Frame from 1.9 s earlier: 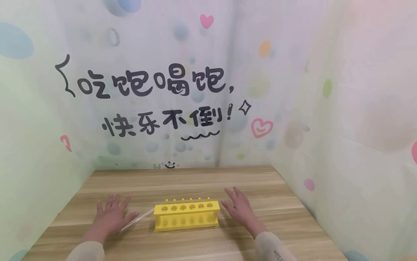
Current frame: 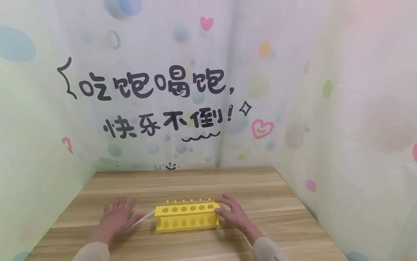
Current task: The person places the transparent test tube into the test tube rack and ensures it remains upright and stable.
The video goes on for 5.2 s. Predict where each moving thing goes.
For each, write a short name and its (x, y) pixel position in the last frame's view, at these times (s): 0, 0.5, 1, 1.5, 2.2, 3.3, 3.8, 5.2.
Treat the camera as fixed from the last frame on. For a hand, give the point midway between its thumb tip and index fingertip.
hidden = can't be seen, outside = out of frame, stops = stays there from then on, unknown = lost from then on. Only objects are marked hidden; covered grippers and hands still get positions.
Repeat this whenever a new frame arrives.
transparent test tube: (140, 221) (140, 221) (140, 221) (140, 221) (142, 219) (149, 208) (146, 198) (157, 181)
left hand: (140, 205) (142, 203) (145, 202) (149, 203) (152, 208) (150, 208) (148, 196) (159, 177)

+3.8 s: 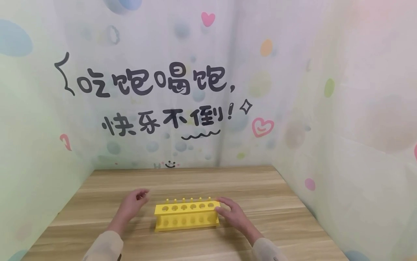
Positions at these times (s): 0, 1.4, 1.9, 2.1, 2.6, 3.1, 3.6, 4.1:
transparent test tube: (146, 196) (158, 180) (161, 184) (162, 187) (163, 196) (164, 203) stops
left hand: (148, 194) (159, 175) (164, 180) (164, 182) (163, 188) (164, 194) (165, 196) (165, 199)

